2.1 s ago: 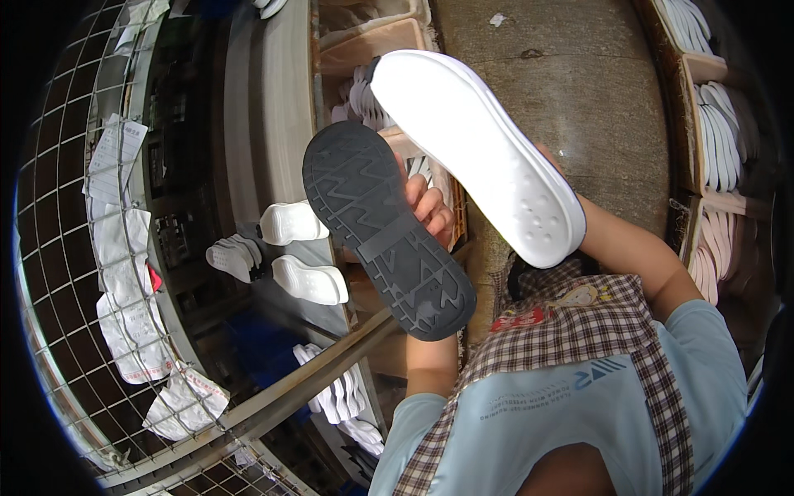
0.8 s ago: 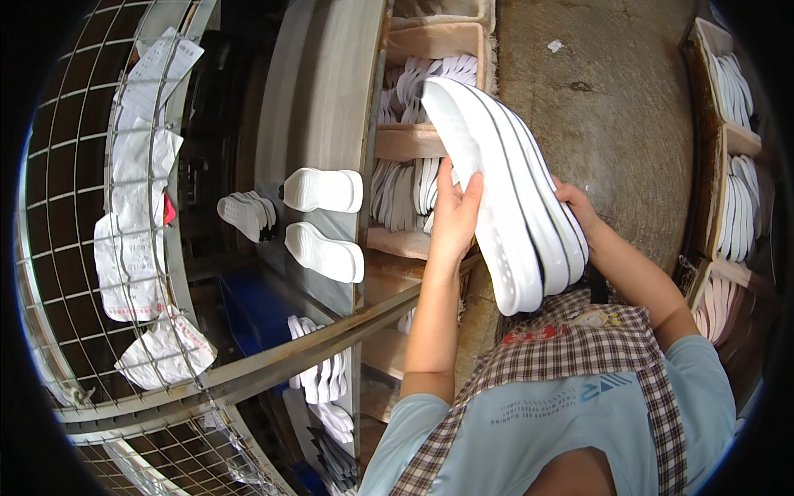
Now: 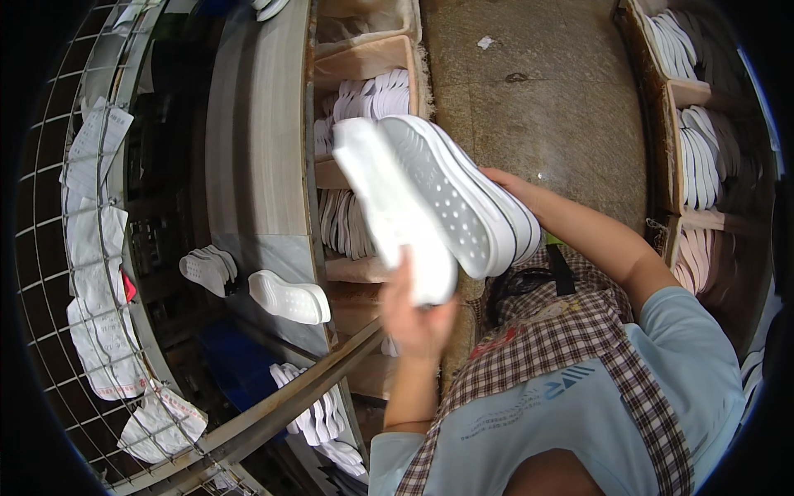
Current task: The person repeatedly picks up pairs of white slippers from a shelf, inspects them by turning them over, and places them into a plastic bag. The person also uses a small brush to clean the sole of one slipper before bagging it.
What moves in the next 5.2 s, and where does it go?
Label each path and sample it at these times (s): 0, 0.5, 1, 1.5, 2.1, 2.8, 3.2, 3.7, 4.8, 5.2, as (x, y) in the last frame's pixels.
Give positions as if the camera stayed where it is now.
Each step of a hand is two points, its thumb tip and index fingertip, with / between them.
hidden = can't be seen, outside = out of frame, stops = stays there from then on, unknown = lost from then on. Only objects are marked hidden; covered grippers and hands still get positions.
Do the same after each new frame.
stack of white soles with black treads: (465, 198) (528, 247) (542, 272) (366, 224) (397, 195) (389, 200) stops
white shoe sole: (395, 211) (507, 270) (538, 293) (379, 221) (414, 193) hidden hidden hidden hidden hidden
stack of white soles with black treads: (208, 269) (208, 269) (208, 269) (208, 269) (208, 269) (208, 269) (208, 269) (214, 252) (478, 151) (465, 175)
left hand: (447, 276)/(412, 254) (442, 244)/(442, 196) (468, 308)/(474, 280) (376, 264)/(354, 263) (423, 226)/(397, 215) (380, 169)/(332, 144) (220, 294)/(226, 306) (226, 249)/(228, 242) (426, 160)/(444, 141) (446, 153)/(459, 138)
right hand: (473, 173)/(450, 187) (518, 218)/(510, 237) (526, 249)/(534, 261) (577, 188)/(582, 188) (555, 247)/(556, 246) (605, 218)/(606, 215) (604, 230)/(603, 229) (547, 221)/(549, 216) (534, 155)/(499, 122) (514, 159)/(496, 129)

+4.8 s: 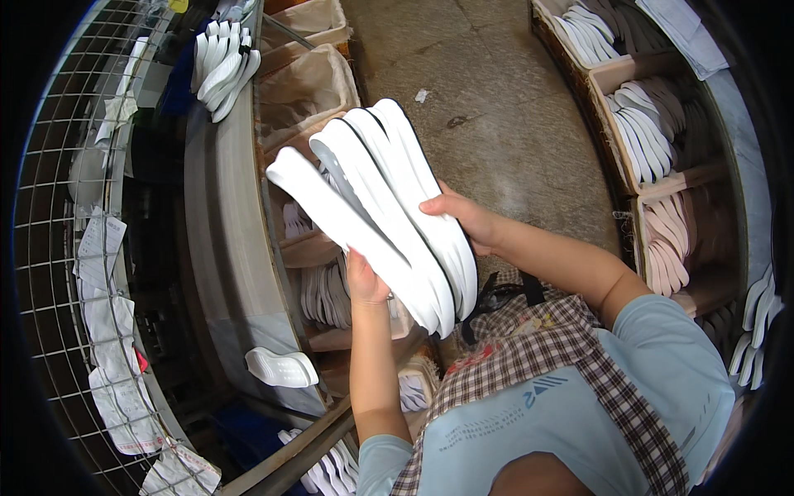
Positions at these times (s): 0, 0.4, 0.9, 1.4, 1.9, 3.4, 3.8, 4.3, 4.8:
stack of white soles with black treads: (382, 217) (374, 239) (397, 262) (401, 265) (367, 241) (368, 269) (417, 207) (410, 230) (402, 238)
left hand: (355, 231)/(371, 210) (366, 223)/(378, 206) (389, 241)/(392, 214) (385, 241)/(405, 218) (363, 241)/(384, 223) (350, 262)/(372, 233) (329, 281)/(349, 243) (323, 303)/(358, 250) (334, 277)/(350, 239)
right hand: (420, 208)/(403, 184) (402, 217)/(404, 190) (418, 200)/(414, 236) (421, 207)/(418, 241) (404, 244)/(401, 191) (421, 266)/(412, 241) (461, 207)/(418, 187) (462, 226)/(415, 209) (450, 231)/(409, 235)

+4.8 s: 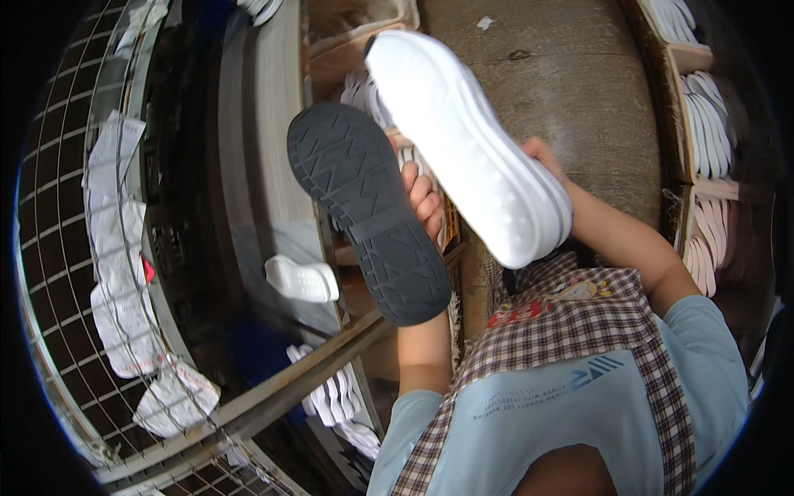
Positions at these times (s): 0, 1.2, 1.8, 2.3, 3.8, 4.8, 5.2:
stack of white soles with black treads: (469, 149) (390, 212) (356, 178) (421, 178) (397, 198) (358, 188) hidden
white shoe sole: (301, 279) (289, 280) (385, 182) (434, 198) hidden hidden hidden
left hand: (380, 182)/(404, 143) (348, 262)/(299, 275) (466, 281)/(432, 257) (435, 178)/(448, 174) (391, 226)/(368, 221) (454, 79)/(456, 98) (257, 5)/(264, 15)
right hand: (519, 155)/(471, 150) (456, 169)/(438, 156) (448, 170)/(434, 155) (467, 177)/(467, 163) (521, 216)/(519, 215) (582, 112)/(585, 113) (555, 13)/(559, 16)

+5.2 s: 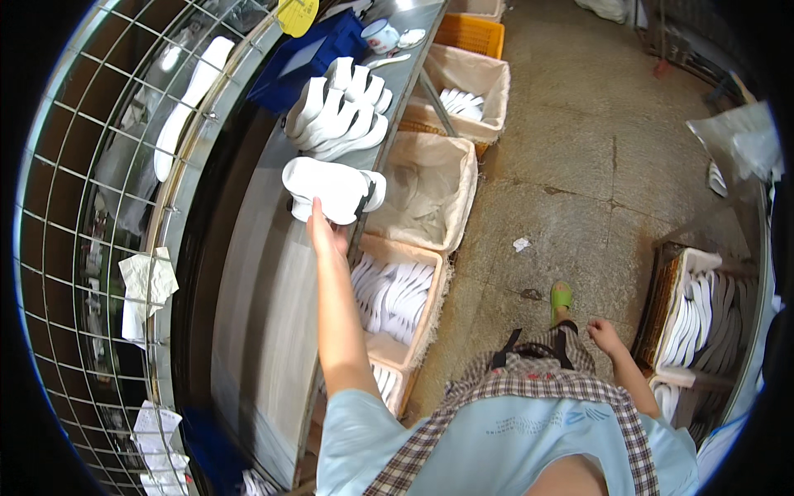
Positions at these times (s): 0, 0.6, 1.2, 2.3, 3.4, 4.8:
stack of three white soles with black patches: (331, 188) (363, 238) (387, 211) (546, 68) (576, 16) outside
left hand: (316, 200)/(321, 201) (357, 244)/(359, 242) (380, 234)/(394, 211) (560, 62)/(576, 60) outside outside
right hand: (588, 331)/(589, 328) (413, 192)/(409, 203) (463, 201)/(440, 162) (636, 110)/(626, 69) (590, 4)/(587, 13) outside

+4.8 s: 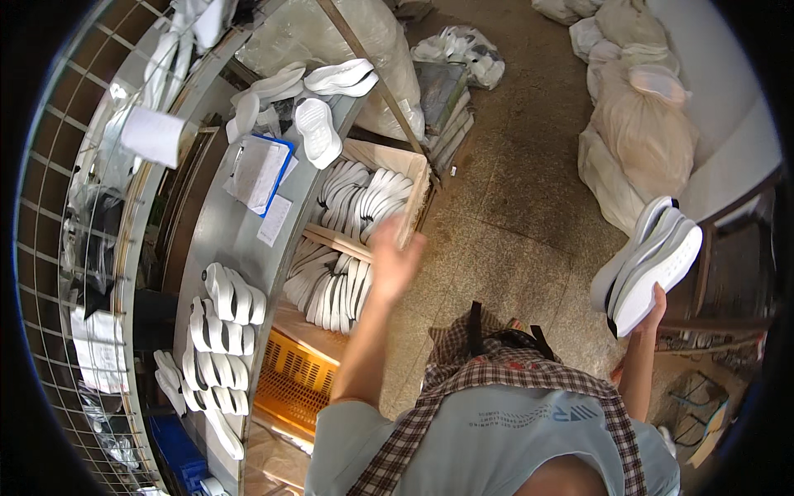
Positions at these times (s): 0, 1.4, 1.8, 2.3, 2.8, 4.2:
stack of three white soles with black patches: (648, 265) (545, 62) (555, 63) (559, 64) (557, 63) (582, 72)
white sole with black toe and heel patches: (318, 131) (394, 61) (405, 44) (417, 32) (441, 30) (469, 38)
left hand: (420, 239)/(401, 215) (433, 73)/(391, 70) (458, 63)/(410, 54) (466, 40)/(415, 42) (449, 28)/(433, 19) (483, 29)/(478, 31)
right hand: (657, 284)/(644, 269) (564, 62)/(549, 67) (574, 62)/(557, 66) (576, 64)/(561, 69) (575, 63)/(559, 68) (597, 72)/(582, 77)

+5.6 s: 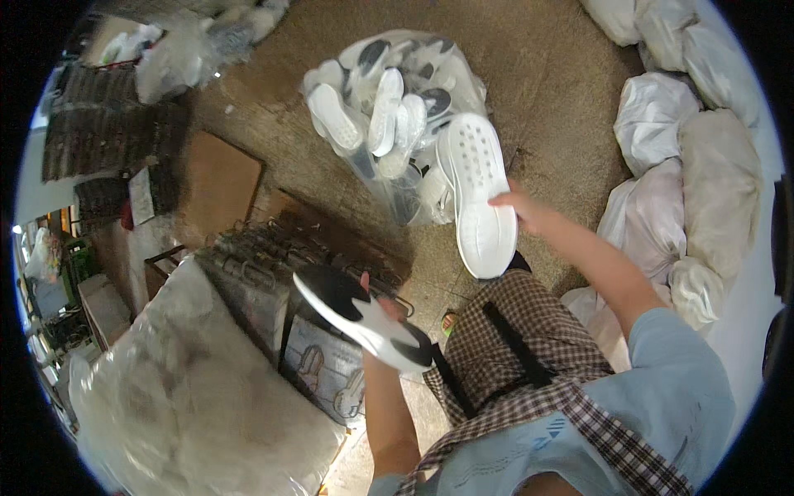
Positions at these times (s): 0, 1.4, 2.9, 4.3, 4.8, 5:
stack of three white soles with black patches: (478, 195) (480, 198) (548, 138) (430, 165) (430, 173) (430, 173)
white sole with black toe and heel patches: (362, 317) (394, 307) (381, 347) (383, 357) (385, 361) (396, 351)
clear plastic bag of soles: (391, 122) (379, 143) (370, 136) (378, 121) (388, 121) (396, 147)
left hand: (352, 298)/(366, 273) (419, 298)/(421, 300) (397, 328)/(409, 328) (414, 346)/(431, 348) stops
right hand: (489, 202)/(486, 181) (481, 192)/(480, 175) (547, 142)/(545, 138) (411, 147)/(399, 143) (400, 123)/(400, 99) (467, 100)/(471, 93)

